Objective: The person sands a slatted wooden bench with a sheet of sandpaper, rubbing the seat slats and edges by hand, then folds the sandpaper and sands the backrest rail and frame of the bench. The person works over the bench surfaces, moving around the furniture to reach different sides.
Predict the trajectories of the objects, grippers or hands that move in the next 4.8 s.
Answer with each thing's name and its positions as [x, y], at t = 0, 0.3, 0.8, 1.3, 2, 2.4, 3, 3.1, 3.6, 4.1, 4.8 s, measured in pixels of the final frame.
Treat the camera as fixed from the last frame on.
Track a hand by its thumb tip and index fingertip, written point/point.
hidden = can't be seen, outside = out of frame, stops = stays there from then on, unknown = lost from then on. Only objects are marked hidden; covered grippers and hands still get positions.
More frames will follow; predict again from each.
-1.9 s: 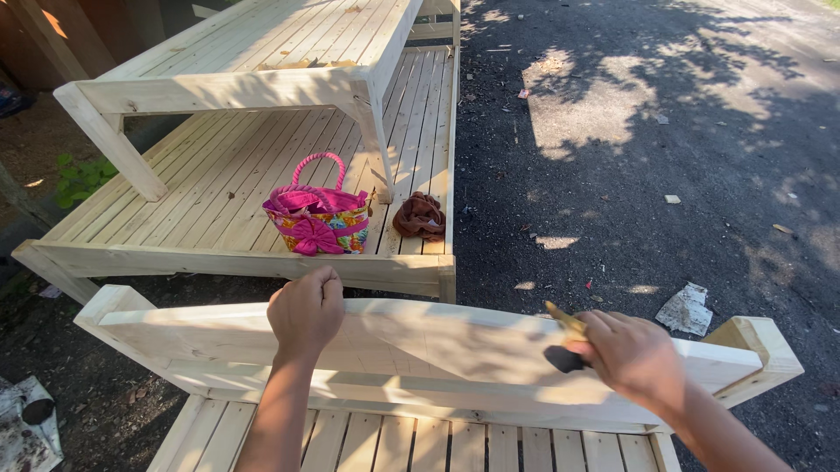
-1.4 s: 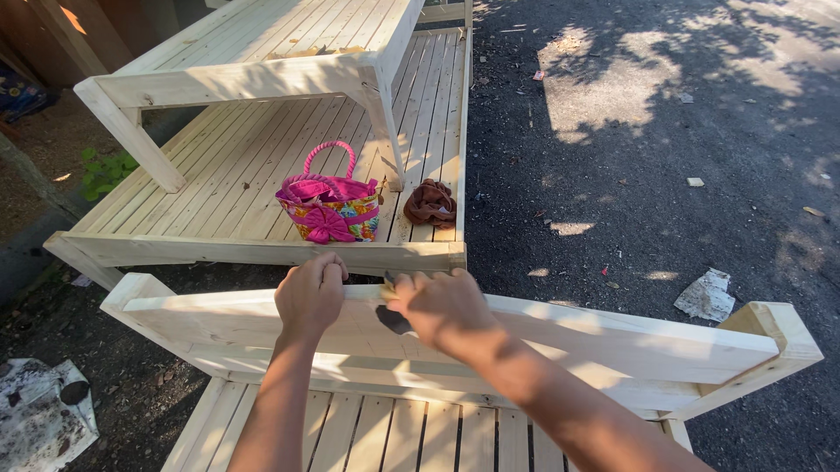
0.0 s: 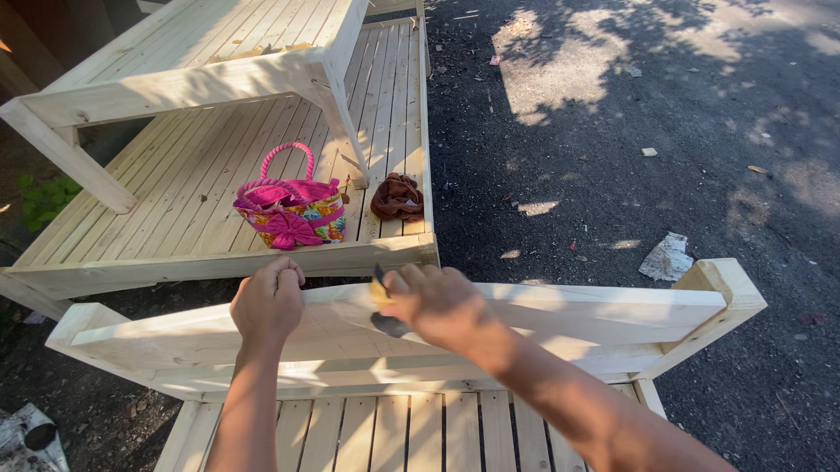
black and tan sandpaper sheet: [385, 305] [623, 307] [467, 312] [464, 313] [486, 322] [566, 318] [483, 277] [409, 264] [237, 297] [128, 227] [184, 316]
left hand: [290, 273]/[301, 280] [306, 281]/[317, 287] [291, 286]/[305, 291] [287, 289]/[303, 293] [474, 270]/[464, 284] [478, 269]/[470, 280] [290, 270]/[288, 258] [271, 265]/[270, 254] [193, 259]/[196, 244] [147, 260]/[80, 253] [216, 312]/[160, 316]
right hand: [396, 316]/[409, 287] [601, 307]/[620, 283] [468, 311]/[481, 284] [473, 309]/[489, 298] [507, 316]/[516, 296] [590, 299]/[589, 288] [475, 305]/[487, 263] [390, 306]/[388, 262] [229, 297]/[236, 274] [131, 200]/[140, 208] [221, 268]/[254, 274]

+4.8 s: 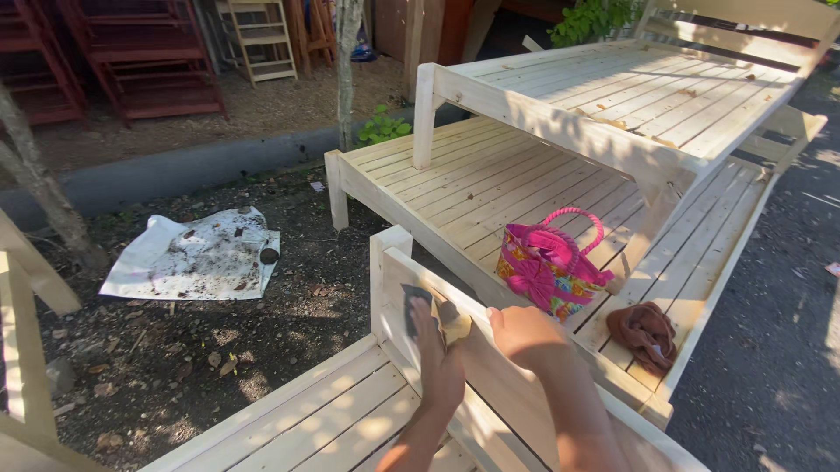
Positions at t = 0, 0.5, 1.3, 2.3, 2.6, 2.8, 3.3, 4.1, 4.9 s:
black and tan sandpaper sheet: [433, 316] [453, 342] [379, 267] [419, 315] [462, 330] [466, 333] [475, 339] [412, 316] [402, 303]
left hand: [454, 334]/[420, 301] [503, 341]/[463, 314] [397, 257]/[373, 242] [429, 300]/[411, 290] [477, 320]/[445, 299] [501, 339]/[463, 315] [508, 330]/[468, 310] [433, 305]/[405, 290] [420, 289]/[394, 286]
right hand: [492, 310]/[504, 331] [477, 316]/[496, 333] [474, 306]/[499, 321] [473, 308]/[494, 315] [527, 335]/[542, 340] [521, 339]/[539, 342] [512, 335]/[534, 340] stops

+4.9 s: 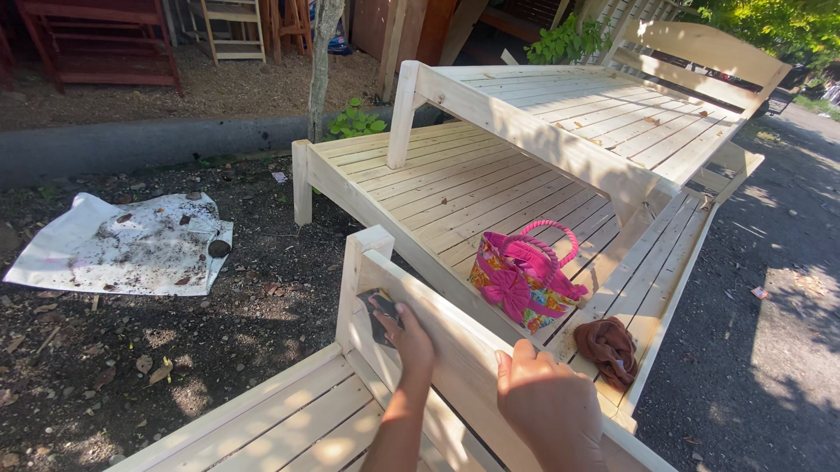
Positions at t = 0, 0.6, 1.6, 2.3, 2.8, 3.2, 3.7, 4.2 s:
black and tan sandpaper sheet: [381, 315] [398, 341] [374, 315] [419, 337] [440, 348] [366, 299] [428, 342] [446, 341]
left hand: [402, 301]/[372, 295] [423, 335]/[390, 327] [401, 313]/[371, 302] [455, 348]/[419, 321] [473, 354]/[426, 329] [391, 296]/[369, 297] [463, 354]/[425, 325] [477, 354]/[433, 322]

